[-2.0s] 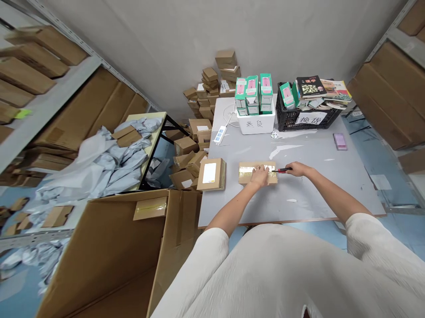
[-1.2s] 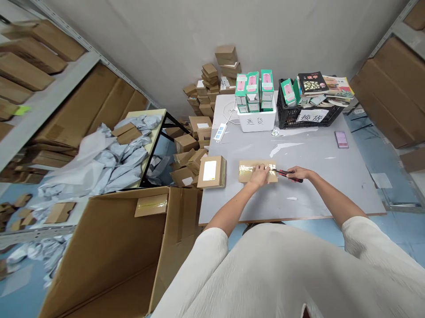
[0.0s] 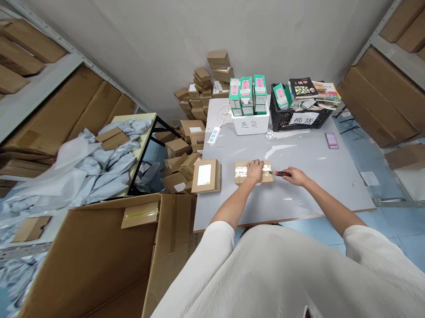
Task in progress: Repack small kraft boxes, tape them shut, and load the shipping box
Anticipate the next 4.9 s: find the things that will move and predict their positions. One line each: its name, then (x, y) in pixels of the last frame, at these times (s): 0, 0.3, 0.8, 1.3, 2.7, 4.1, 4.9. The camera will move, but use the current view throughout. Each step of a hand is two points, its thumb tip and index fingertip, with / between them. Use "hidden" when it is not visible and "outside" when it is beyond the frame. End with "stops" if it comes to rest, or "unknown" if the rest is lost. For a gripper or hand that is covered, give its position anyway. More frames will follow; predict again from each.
red and black utility knife: (284, 174) (283, 174) (292, 165) (264, 161) (263, 162) (276, 167) (275, 170)
left hand: (262, 171)/(264, 165) (261, 171)/(265, 163) (261, 172)/(264, 163) (256, 182)/(255, 174) (265, 184)/(255, 166) (256, 184)/(257, 174) (256, 185)/(257, 173)
right hand: (283, 177)/(281, 173) (282, 176)/(280, 173) (291, 169)/(289, 164) (265, 164)/(265, 163) (264, 165)/(265, 164) (275, 171)/(276, 170) (276, 172)/(276, 172)

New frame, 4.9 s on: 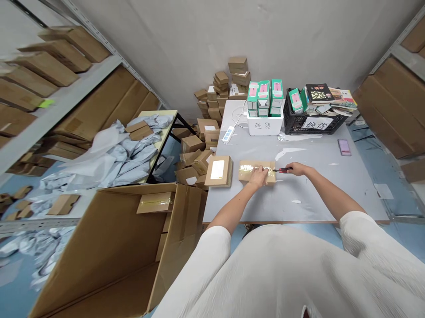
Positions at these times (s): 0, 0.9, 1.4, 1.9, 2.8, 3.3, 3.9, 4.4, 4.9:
red and black utility knife: (285, 170) (288, 176) (287, 176) (291, 178) (285, 175) (284, 176) (292, 170) (286, 171) (307, 177)
left hand: (265, 184)/(267, 173) (265, 184)/(268, 172) (265, 184)/(269, 173) (265, 183)/(268, 171) (265, 173)/(267, 161) (265, 170)/(267, 162) (266, 171)/(267, 163) (255, 182)/(253, 170) (254, 183)/(253, 172)
right hand: (286, 173)/(286, 173) (284, 177)/(285, 179) (284, 177)/(284, 178) (286, 179)/(289, 180) (285, 179)/(282, 175) (284, 179)/(282, 174) (292, 173)/(292, 171) (286, 174)/(287, 173) (304, 182)/(307, 182)

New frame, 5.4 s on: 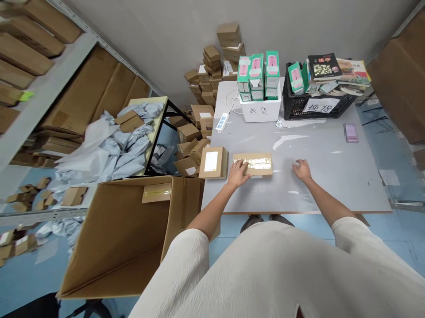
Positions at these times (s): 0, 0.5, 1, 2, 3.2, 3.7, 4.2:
left hand: (250, 175)/(248, 164) (248, 170)/(244, 157) (249, 170)/(241, 157) (247, 168)/(247, 167) (246, 182)/(242, 161) (243, 179)/(245, 154) (245, 180)/(245, 152)
right hand: (293, 165)/(295, 161) (269, 163)/(267, 152) (268, 159)/(267, 155) (272, 155)/(269, 154) (265, 162)/(270, 150) (268, 161)/(271, 150) (284, 161)/(282, 149)

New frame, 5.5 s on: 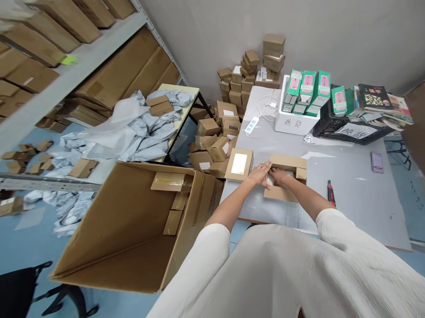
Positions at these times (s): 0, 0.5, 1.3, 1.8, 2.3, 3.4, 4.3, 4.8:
small taped kraft box: hidden hidden (286, 178) (286, 177) (288, 178) (290, 183) (300, 193) (323, 214)
translucent white wrapping bag: (287, 175) (285, 175) (285, 176) (284, 175) (285, 176) (287, 180) (295, 170) (300, 180)
right hand: (274, 185)/(268, 173) (277, 186)/(269, 178) (276, 184)/(269, 182) (274, 185)/(268, 181) (275, 185)/(269, 182) (281, 180)/(278, 181) (300, 165)/(304, 166) (299, 170)/(299, 168)

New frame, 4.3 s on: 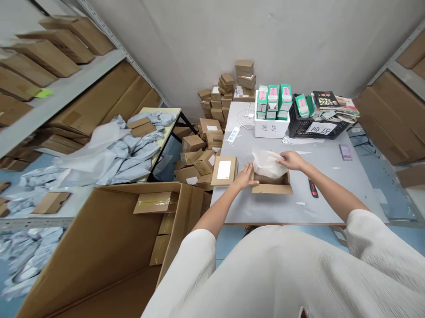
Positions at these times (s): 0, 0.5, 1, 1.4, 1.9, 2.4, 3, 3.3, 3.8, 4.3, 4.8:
translucent white wrapping bag: (269, 163) (271, 168) (271, 163) (262, 162) (257, 161) (270, 174) (269, 179) stops
green and cream patterned book: (269, 166) (270, 169) (269, 167) (266, 164) (287, 154) (286, 148) (267, 152) (266, 154) (271, 156) (268, 153) (268, 157)
left hand: (258, 182)/(253, 163) (266, 169)/(264, 160) (267, 166)/(260, 164) (259, 162)/(257, 163) (248, 166)/(250, 160) (266, 186)/(271, 178) (272, 151)/(266, 150) (263, 157)/(260, 154) (264, 157)/(259, 153) (270, 150)/(268, 154) (261, 157)/(259, 158)
right hand: (277, 161)/(281, 162) (274, 163)/(275, 162) (278, 169)/(280, 160) (276, 176)/(274, 168) (294, 164)/(294, 158) (296, 159)/(295, 150) (276, 167)/(272, 157) (275, 163)/(275, 155) (281, 156)/(277, 157) (271, 162)/(270, 154) (280, 157)/(278, 155)

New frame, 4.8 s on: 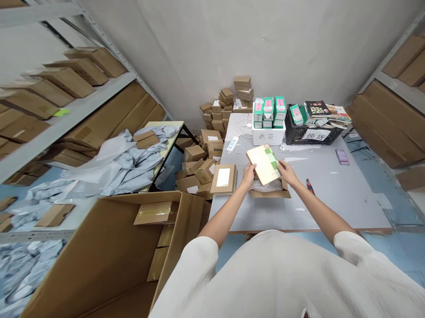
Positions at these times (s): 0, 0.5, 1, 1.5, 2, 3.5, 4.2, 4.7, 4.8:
green and cream patterned book: (264, 163) (270, 159) (262, 162) (259, 163) (271, 161) (321, 123) (318, 118) (324, 119) (329, 117)
left hand: (258, 163)/(256, 164) (259, 163)/(255, 161) (260, 162)/(257, 163) (252, 162)/(251, 162) (265, 160)/(264, 158) (318, 131)/(312, 128) (315, 124)/(310, 122) (321, 129)/(315, 125) (324, 126)/(319, 122)
right hand: (276, 163)/(274, 161) (275, 162)/(276, 159) (260, 178)/(258, 170) (270, 172)/(269, 171) (280, 171)/(280, 172) (326, 130)/(328, 131) (323, 124)/(324, 125) (330, 127)/(330, 129) (334, 125)/(334, 127)

